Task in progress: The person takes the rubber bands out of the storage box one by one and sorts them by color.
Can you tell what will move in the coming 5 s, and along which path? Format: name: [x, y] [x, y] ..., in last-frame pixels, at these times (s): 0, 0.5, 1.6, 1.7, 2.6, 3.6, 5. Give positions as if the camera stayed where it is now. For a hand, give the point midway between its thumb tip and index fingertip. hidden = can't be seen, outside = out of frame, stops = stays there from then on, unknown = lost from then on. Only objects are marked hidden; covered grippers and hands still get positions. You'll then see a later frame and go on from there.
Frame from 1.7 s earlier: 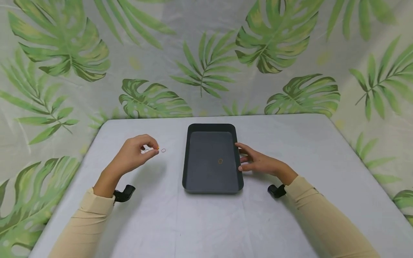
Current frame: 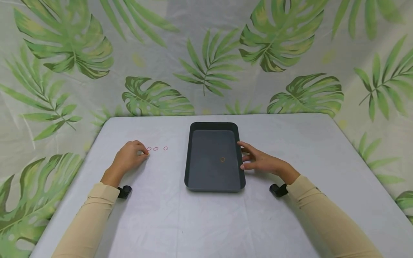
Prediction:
orange rubber band: [222, 159] [222, 159] [222, 159] [222, 159] [224, 159] [224, 159] [222, 148]
left hand: [151, 156] [151, 157] [202, 134] [209, 137] [226, 157] [227, 159] [224, 147]

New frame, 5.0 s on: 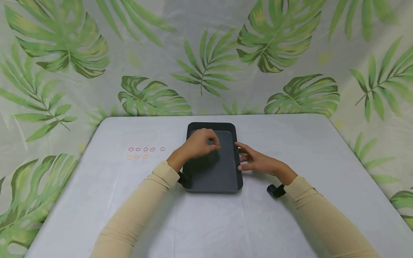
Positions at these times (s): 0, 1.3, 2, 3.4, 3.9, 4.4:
orange rubber band: [219, 148] [178, 140] [153, 152] [157, 156] stops
left hand: [222, 148] [178, 142] [155, 152] [158, 156] stops

